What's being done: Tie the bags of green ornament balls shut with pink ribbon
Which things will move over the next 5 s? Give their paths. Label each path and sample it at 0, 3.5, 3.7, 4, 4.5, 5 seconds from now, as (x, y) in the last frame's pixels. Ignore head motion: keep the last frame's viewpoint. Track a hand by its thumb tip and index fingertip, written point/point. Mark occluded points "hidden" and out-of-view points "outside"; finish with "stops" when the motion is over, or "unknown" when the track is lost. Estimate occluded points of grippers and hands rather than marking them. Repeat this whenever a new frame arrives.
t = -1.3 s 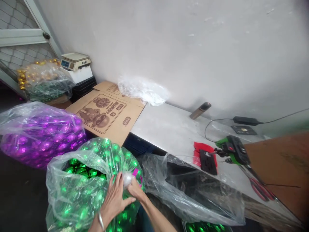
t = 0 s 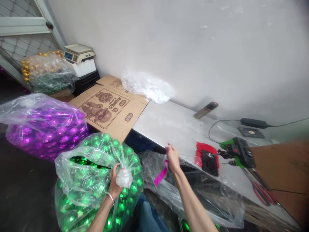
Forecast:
pink ribbon: (162, 173) (136, 174) (136, 167) (129, 168) (126, 171) (129, 172)
left hand: (123, 175)/(125, 171) (131, 170)/(131, 173) (132, 174)/(132, 174) (131, 168)/(129, 171) (130, 174)/(132, 176) (126, 174)/(128, 174)

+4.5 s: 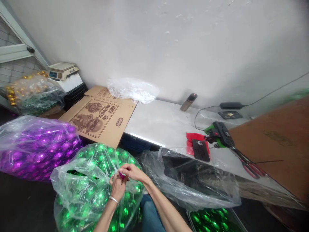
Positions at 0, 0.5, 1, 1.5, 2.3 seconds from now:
pink ribbon: (122, 175) (125, 175) (124, 180) (123, 179) (119, 195)
left hand: (126, 177)/(129, 179) (123, 179)/(125, 178) (115, 183)/(123, 177) (114, 183)/(120, 178) (103, 193)/(108, 182)
right hand: (119, 171)/(121, 171) (128, 175)/(130, 174) (118, 176)/(116, 178) (119, 181)/(120, 178) (125, 180)/(126, 172)

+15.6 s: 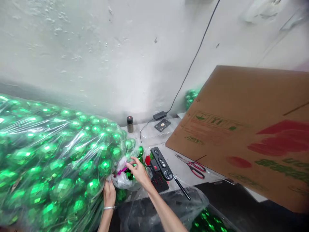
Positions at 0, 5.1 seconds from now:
pink ribbon: (123, 170) (118, 179)
left hand: (110, 176)/(113, 176) (117, 183)/(112, 182)
right hand: (124, 162)/(125, 162) (116, 176)/(118, 180)

